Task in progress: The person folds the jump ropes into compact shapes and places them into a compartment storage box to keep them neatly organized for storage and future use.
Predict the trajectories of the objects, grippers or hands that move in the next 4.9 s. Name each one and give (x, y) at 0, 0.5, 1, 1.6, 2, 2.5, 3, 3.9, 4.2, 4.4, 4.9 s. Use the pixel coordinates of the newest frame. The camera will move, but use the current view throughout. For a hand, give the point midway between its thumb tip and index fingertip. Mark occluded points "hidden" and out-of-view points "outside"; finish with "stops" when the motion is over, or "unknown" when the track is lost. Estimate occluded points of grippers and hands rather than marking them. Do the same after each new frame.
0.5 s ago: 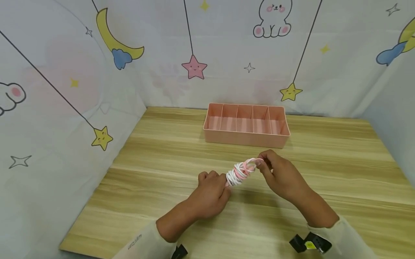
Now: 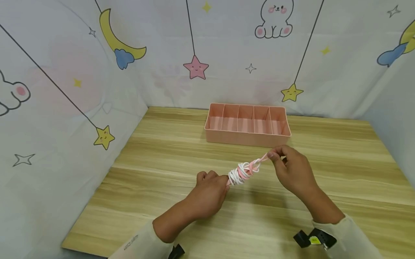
pink and white jump rope: (241, 173) (240, 172) (238, 176) (228, 165) (226, 163) (224, 162) (224, 147) (223, 124) (225, 122) (226, 121) (225, 117)
left hand: (223, 189) (228, 187) (229, 188) (222, 177) (220, 176) (219, 174) (219, 159) (219, 135) (220, 132) (221, 131) (221, 126)
right hand: (264, 155) (254, 158) (246, 162) (268, 142) (282, 133) stops

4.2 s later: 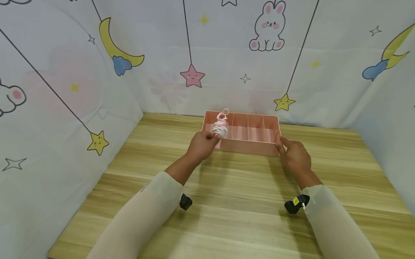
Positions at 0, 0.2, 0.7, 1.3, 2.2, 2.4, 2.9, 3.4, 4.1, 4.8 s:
pink and white jump rope: (220, 129) (221, 127) (220, 124) (221, 121) (224, 120) (225, 121) (226, 123) (226, 125) stops
left hand: (215, 139) (217, 137) (216, 132) (216, 130) (219, 127) (218, 128) (219, 129) (220, 132) (221, 136) (222, 137)

